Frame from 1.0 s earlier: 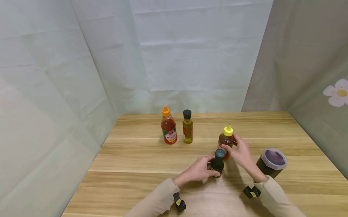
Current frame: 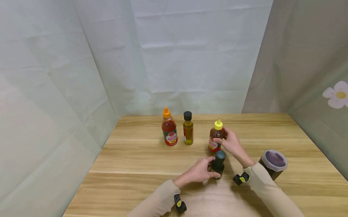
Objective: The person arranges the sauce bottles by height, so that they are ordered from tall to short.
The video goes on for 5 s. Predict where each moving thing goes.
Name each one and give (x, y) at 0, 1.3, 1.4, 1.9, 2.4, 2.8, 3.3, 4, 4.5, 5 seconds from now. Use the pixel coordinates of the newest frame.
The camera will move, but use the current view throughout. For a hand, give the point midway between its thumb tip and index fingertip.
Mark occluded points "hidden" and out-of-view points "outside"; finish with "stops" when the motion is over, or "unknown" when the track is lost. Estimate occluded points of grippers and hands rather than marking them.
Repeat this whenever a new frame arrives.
yellow-capped red sauce bottle: (216, 136) (206, 131) stops
right hand: (210, 133) (200, 127) (200, 127) (199, 127) (205, 128) (211, 134) (214, 142) (224, 153) (231, 159) (236, 169)

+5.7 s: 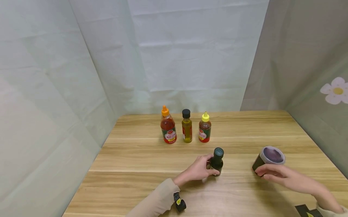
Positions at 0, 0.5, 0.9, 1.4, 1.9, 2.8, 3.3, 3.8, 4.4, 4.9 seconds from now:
small dark bottle with dark green cap: (216, 162) (217, 161) (217, 161) (217, 161) (217, 162) (218, 158) (220, 150) (220, 142) (222, 136) (223, 133)
left hand: (214, 167) (214, 167) (214, 166) (215, 166) (215, 166) (215, 162) (217, 154) (218, 146) (219, 138) (220, 135)
right hand: (257, 174) (277, 174) (272, 163) (265, 161) stops

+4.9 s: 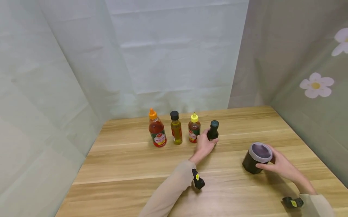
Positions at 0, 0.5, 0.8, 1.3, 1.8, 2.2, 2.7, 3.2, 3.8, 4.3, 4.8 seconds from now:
dark jar with translucent lid: (257, 158) (257, 158) (258, 158) (257, 158) (257, 158) (257, 158) (253, 148) (244, 140) (237, 134) (233, 131) (231, 130)
right hand: (253, 156) (252, 156) (252, 156) (253, 155) (253, 155) (252, 156) (248, 145) (239, 137) (231, 131) (227, 128) (226, 126)

